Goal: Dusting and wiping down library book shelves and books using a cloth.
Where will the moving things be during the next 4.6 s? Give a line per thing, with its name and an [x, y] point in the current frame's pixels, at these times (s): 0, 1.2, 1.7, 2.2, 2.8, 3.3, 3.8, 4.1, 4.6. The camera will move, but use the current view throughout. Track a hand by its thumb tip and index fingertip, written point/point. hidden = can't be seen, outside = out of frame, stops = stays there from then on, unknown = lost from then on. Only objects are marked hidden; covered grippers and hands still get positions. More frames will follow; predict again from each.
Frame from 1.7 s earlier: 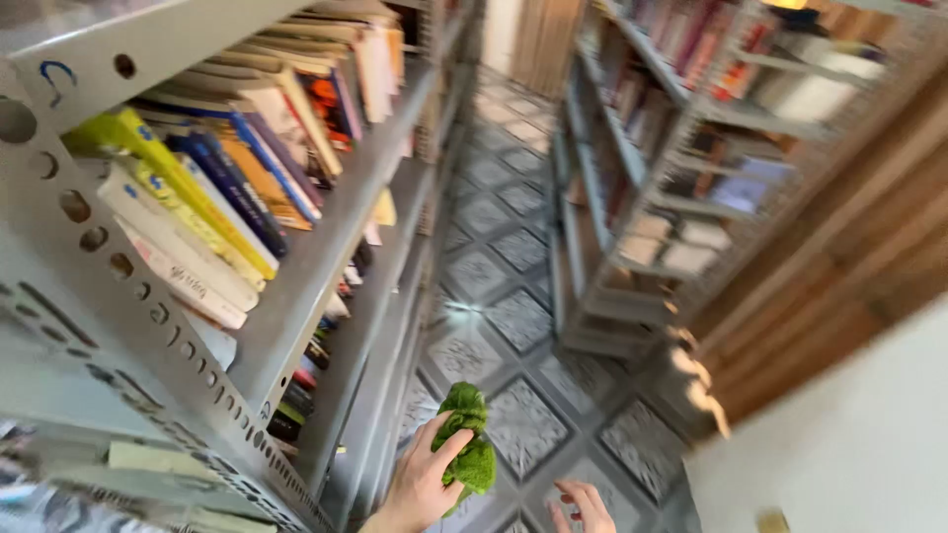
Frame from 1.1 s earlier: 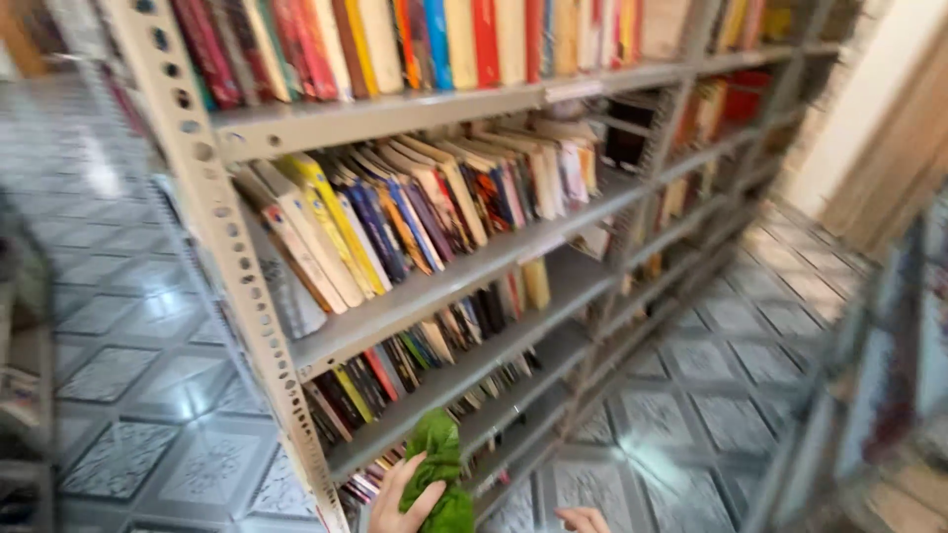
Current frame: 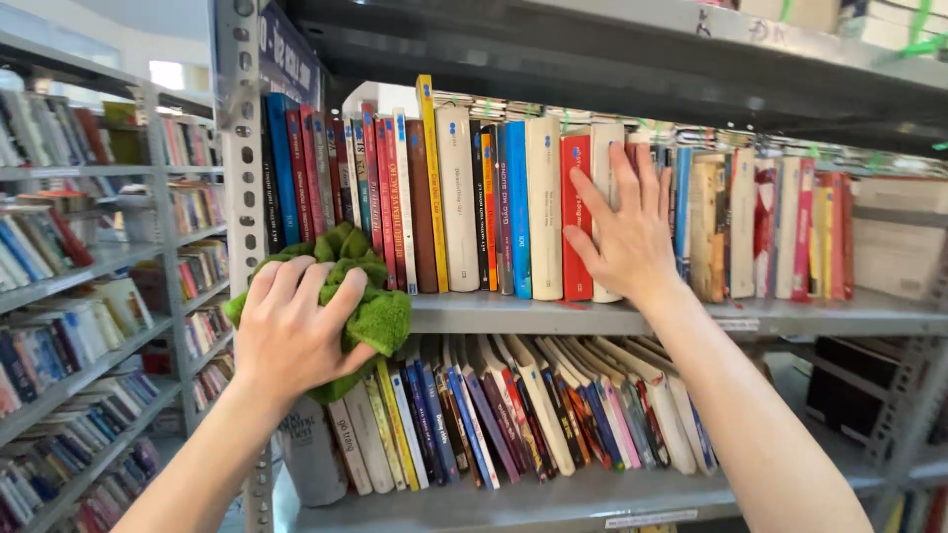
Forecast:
green cloth: [338, 303] [379, 315] [514, 340] [391, 331] [537, 339] [350, 327] [574, 353] [353, 338] [653, 358]
left hand: [384, 329]/[355, 271] [418, 351]/[386, 284] [552, 361]/[533, 300] [435, 335]/[395, 283] [582, 340]/[548, 307] [384, 326]/[356, 287] [592, 367]/[591, 310] [386, 329]/[356, 302] [668, 369]/[677, 325]
right hand: [562, 224]/[570, 171] [424, 257]/[386, 214] [580, 245]/[564, 195] [579, 244]/[572, 185] [636, 262]/[638, 209] [663, 262]/[668, 210] [630, 263]/[616, 224] [782, 266]/[831, 198] [734, 276]/[774, 210]

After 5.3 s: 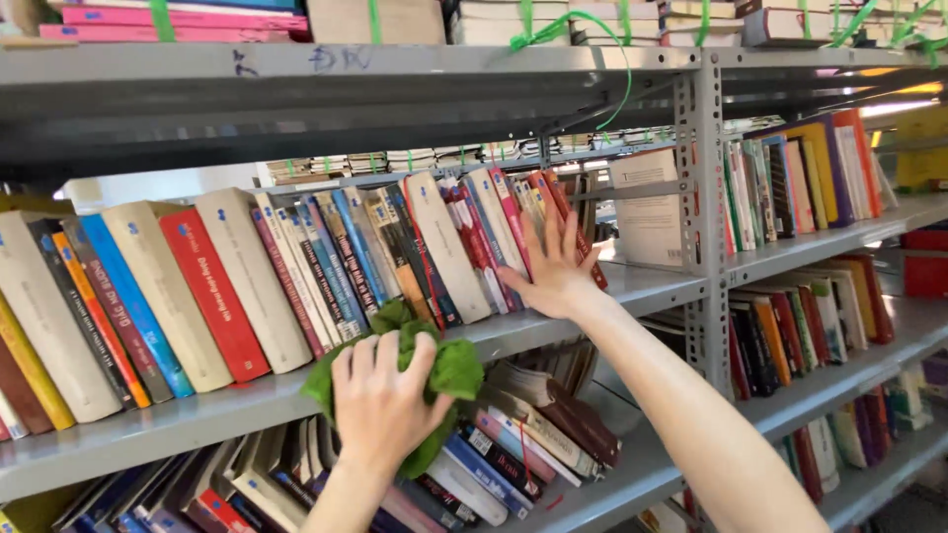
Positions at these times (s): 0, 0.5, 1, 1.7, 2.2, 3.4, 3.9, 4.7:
green cloth: [407, 378] [317, 394] [522, 345] [645, 319] [169, 461] outside [334, 378] [444, 357]
left hand: [455, 370]/[419, 334] [357, 366]/[325, 354] [531, 362]/[533, 307] [659, 325]/[660, 282] [194, 448]/[168, 395] outside [384, 391]/[339, 343] [446, 360]/[441, 313]
right hand: [502, 271]/[525, 214] [543, 291]/[543, 281] [604, 266]/[592, 258] [724, 250]/[718, 234] [701, 269]/[694, 255] [715, 287]/[716, 271] [706, 275]/[702, 265] [693, 287]/[684, 277]

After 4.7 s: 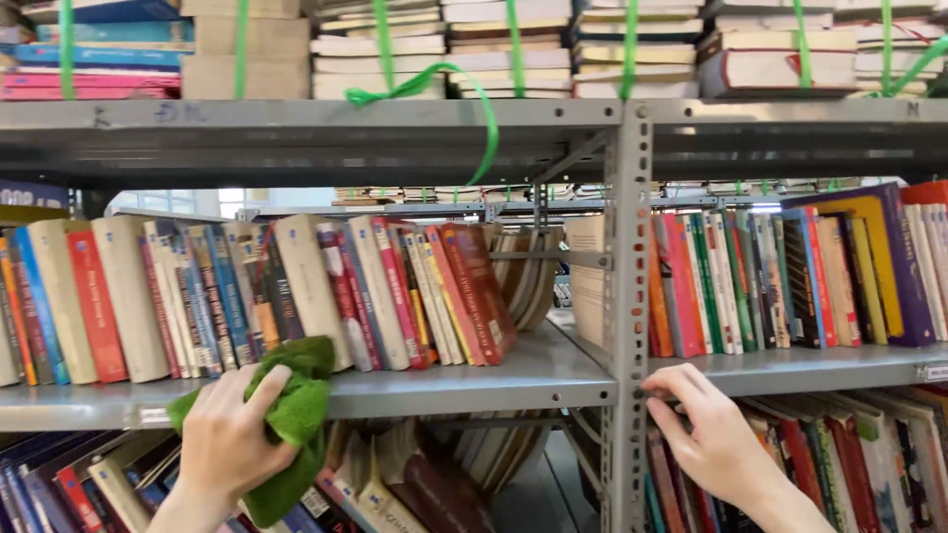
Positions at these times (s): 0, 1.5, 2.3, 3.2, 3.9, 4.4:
green cloth: [279, 417] [542, 436] [526, 406] [529, 366] [546, 377] [497, 366]
left hand: [293, 420]/[285, 370] [552, 400]/[554, 362] [574, 377]/[538, 386] [567, 347]/[568, 330] [582, 344]/[570, 341] [510, 339]/[505, 328]
right hand: [654, 408]/[645, 389] [678, 320]/[670, 279] [712, 325]/[697, 314] [723, 339]/[706, 338] [733, 329]/[721, 337] [747, 369]/[740, 367]

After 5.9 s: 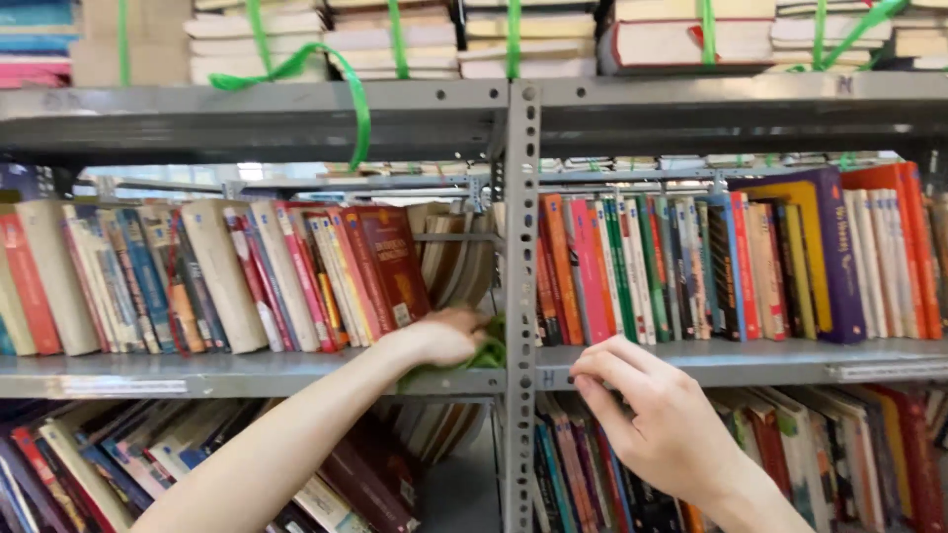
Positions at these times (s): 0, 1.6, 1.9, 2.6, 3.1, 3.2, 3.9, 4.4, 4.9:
green cloth: [467, 352] outside outside outside outside outside outside outside outside
left hand: [486, 335]/[489, 322] outside outside outside outside outside outside outside outside

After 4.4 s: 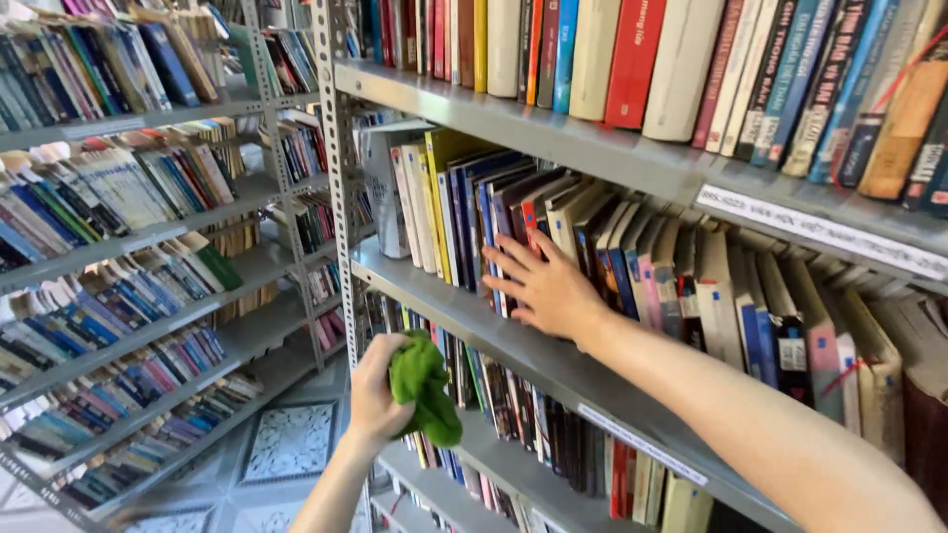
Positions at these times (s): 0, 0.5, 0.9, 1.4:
green cloth: [422, 388] [397, 331] [391, 270] [457, 351]
left hand: [417, 373]/[413, 348] [392, 324]/[388, 295] [394, 273]/[387, 242] [453, 352]/[456, 320]
right hand: [508, 315]/[486, 273] [440, 274]/[417, 246] [430, 243]/[408, 220] [512, 383]/[519, 350]

